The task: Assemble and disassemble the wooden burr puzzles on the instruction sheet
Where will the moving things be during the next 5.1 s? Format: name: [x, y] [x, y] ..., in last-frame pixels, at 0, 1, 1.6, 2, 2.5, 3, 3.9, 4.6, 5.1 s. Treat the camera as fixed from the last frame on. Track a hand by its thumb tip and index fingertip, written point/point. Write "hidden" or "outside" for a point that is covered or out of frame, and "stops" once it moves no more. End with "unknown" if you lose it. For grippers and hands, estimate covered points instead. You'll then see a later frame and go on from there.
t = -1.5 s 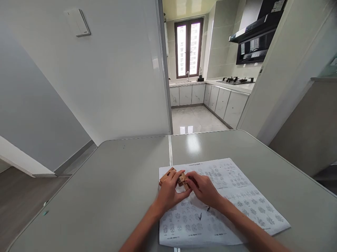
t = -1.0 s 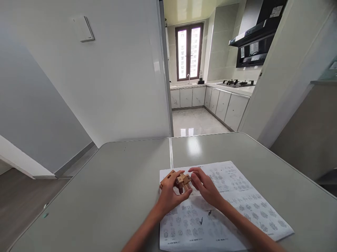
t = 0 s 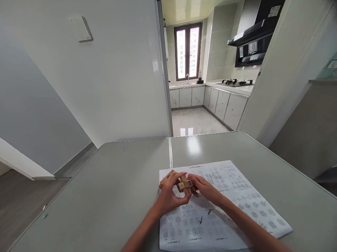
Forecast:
light wooden burr puzzle: [185, 185] [186, 185] [210, 161] [222, 162] stops
dark wooden cross puzzle slat: [166, 178] [166, 178] [166, 178] [170, 176] [175, 178] [174, 178] hidden [172, 173] [173, 169]
dark wooden cross puzzle slat: hidden hidden hidden hidden hidden hidden [183, 174] [188, 166] [183, 173]
left hand: [188, 195]/[188, 174] [189, 195]/[187, 174] [178, 181]/[171, 168] [172, 179]/[170, 171] [177, 180]/[175, 172] [179, 182]/[174, 180] [184, 188]/[178, 180] [174, 173]/[176, 174] [176, 173]/[179, 166]
right hand: [189, 175]/[189, 187] [189, 175]/[191, 186] [211, 160]/[209, 164] [220, 162]/[219, 161] [220, 164]/[217, 163] [203, 165]/[204, 168] [189, 176]/[187, 175] [192, 172]/[190, 176] [189, 175]/[187, 181]

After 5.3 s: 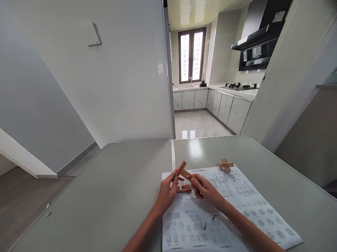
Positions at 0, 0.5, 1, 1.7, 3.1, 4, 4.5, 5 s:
dark wooden cross puzzle slat: [180, 170] [181, 172] [182, 172] [186, 173] [184, 175] [183, 175] [182, 176] [168, 172]
dark wooden cross puzzle slat: [186, 175] [188, 175] [188, 175] [187, 175] [183, 178] [188, 180] [185, 182] [172, 175]
left hand: [179, 177]/[182, 168] [179, 181]/[182, 169] [181, 183]/[182, 169] [183, 185]/[185, 171] [182, 180]/[186, 173] [182, 180]/[183, 171] [178, 175]/[186, 181] [163, 167]/[172, 173]
right hand: [192, 178]/[190, 183] [193, 178]/[191, 184] [194, 177]/[190, 181] [194, 177]/[190, 183] [189, 181]/[192, 192] [193, 181]/[197, 193] [191, 185]/[194, 196] [187, 186]/[185, 185]

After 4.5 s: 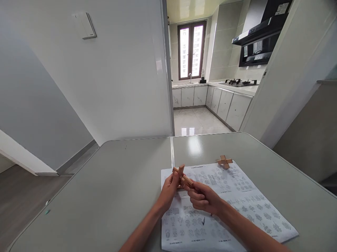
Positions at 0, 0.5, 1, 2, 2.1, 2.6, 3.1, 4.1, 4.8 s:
dark wooden cross puzzle slat: [181, 173] [167, 168] [173, 171] [177, 179] [177, 179] [180, 186] [182, 187] [177, 190] [177, 191]
dark wooden cross puzzle slat: [184, 178] [171, 172] [175, 178] [181, 187] [181, 187] [183, 192] [184, 192] [179, 194] [178, 195]
dark wooden cross puzzle slat: [182, 187] [178, 186] [181, 187] [187, 175] [187, 175] [184, 182] [182, 184] [176, 190] [176, 190]
left hand: [177, 172]/[185, 178] [162, 164]/[171, 170] [167, 166]/[177, 175] [176, 170]/[182, 181] [177, 170]/[182, 182] [180, 174]/[181, 185] [181, 174]/[182, 184] [177, 175]/[181, 181] [179, 175]/[184, 185]
right hand: [190, 181]/[192, 192] [186, 183]/[184, 182] [186, 188]/[184, 186] [194, 173]/[189, 179] [193, 174]/[188, 179] [190, 177]/[188, 181] [189, 181]/[187, 183] [185, 187]/[188, 190] [183, 194]/[184, 202]

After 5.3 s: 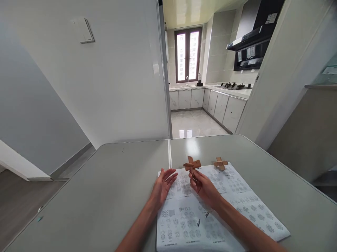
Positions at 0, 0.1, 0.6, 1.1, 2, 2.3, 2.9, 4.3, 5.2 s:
light wooden burr puzzle: [221, 164] [221, 164] [221, 164] [221, 164] [219, 163] [221, 165] [229, 157] [183, 181] [183, 183]
dark wooden cross puzzle slat: [192, 165] [196, 164] [207, 164] [210, 163] stops
dark wooden cross puzzle slat: [192, 165] [196, 164] [207, 164] [210, 163] stops
dark wooden cross puzzle slat: [192, 165] [196, 164] [207, 164] [210, 163] stops
left hand: [164, 168]/[173, 170] [164, 168]/[172, 170] [164, 168]/[172, 171] [165, 168]/[172, 173] [166, 168]/[172, 174] [166, 168]/[172, 174] [165, 168]/[172, 174] [187, 190]/[181, 172] [186, 193]/[183, 173]
right hand: [194, 170]/[192, 174] [197, 168]/[196, 171] [204, 165]/[204, 166] [207, 163]/[207, 165] [222, 156]/[221, 163] [225, 157]/[229, 160] [236, 154]/[233, 158] [185, 186]/[181, 188] [188, 187]/[185, 197]

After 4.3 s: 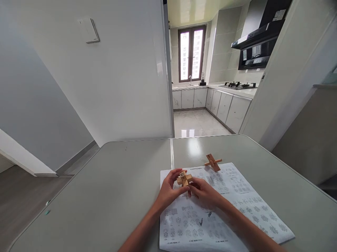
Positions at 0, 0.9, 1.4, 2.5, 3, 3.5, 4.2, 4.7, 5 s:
light wooden burr puzzle: [185, 180] [185, 182] [188, 183] [186, 180] [177, 172] [178, 173] [185, 181] [170, 169] [174, 175]
light notched wooden block: hidden hidden hidden hidden [187, 178] [183, 183] [181, 185] stops
light notched wooden block: hidden hidden hidden hidden [178, 172] [178, 173] [187, 183] [190, 175] [188, 180]
left hand: [189, 188]/[183, 171] [188, 191]/[185, 172] [193, 194]/[187, 173] [190, 188]/[184, 172] [175, 172]/[175, 166] [174, 170]/[178, 167] [186, 183]/[186, 172] [175, 171]/[168, 163] [180, 183]/[175, 168]
right hand: [187, 185]/[183, 186] [190, 186]/[187, 196] [187, 186]/[188, 185] [187, 185]/[184, 185] [187, 180]/[185, 179] [186, 189]/[182, 179] [185, 190]/[183, 173] [187, 183]/[189, 169] [185, 190]/[186, 175]

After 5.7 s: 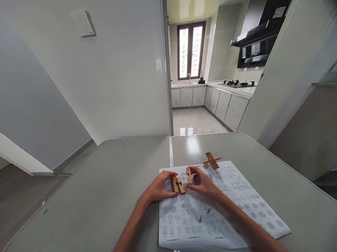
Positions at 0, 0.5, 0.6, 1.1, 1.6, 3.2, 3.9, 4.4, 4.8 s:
light wooden burr puzzle: [174, 184] [174, 186] [174, 186] [180, 186] [178, 185] [163, 175] stops
light notched wooden block: [181, 186] [181, 186] [181, 186] [180, 187] [178, 186] [163, 175] stops
light notched wooden block: [189, 176] [188, 183] [188, 184] [185, 186] [182, 185] [167, 173] stops
left hand: [177, 196]/[179, 177] [179, 200]/[179, 175] [180, 201]/[179, 178] [182, 198]/[183, 180] [185, 197]/[181, 180] [158, 204]/[151, 186] [159, 212]/[157, 203] [161, 214]/[158, 203] [161, 214]/[158, 203]
right hand: [186, 185]/[186, 171] [188, 194]/[186, 178] [187, 195]/[184, 178] [186, 196]/[181, 178] [187, 194]/[181, 181] [190, 196]/[184, 189] [215, 227]/[211, 225] [214, 223]/[211, 224] [215, 224]/[212, 224]

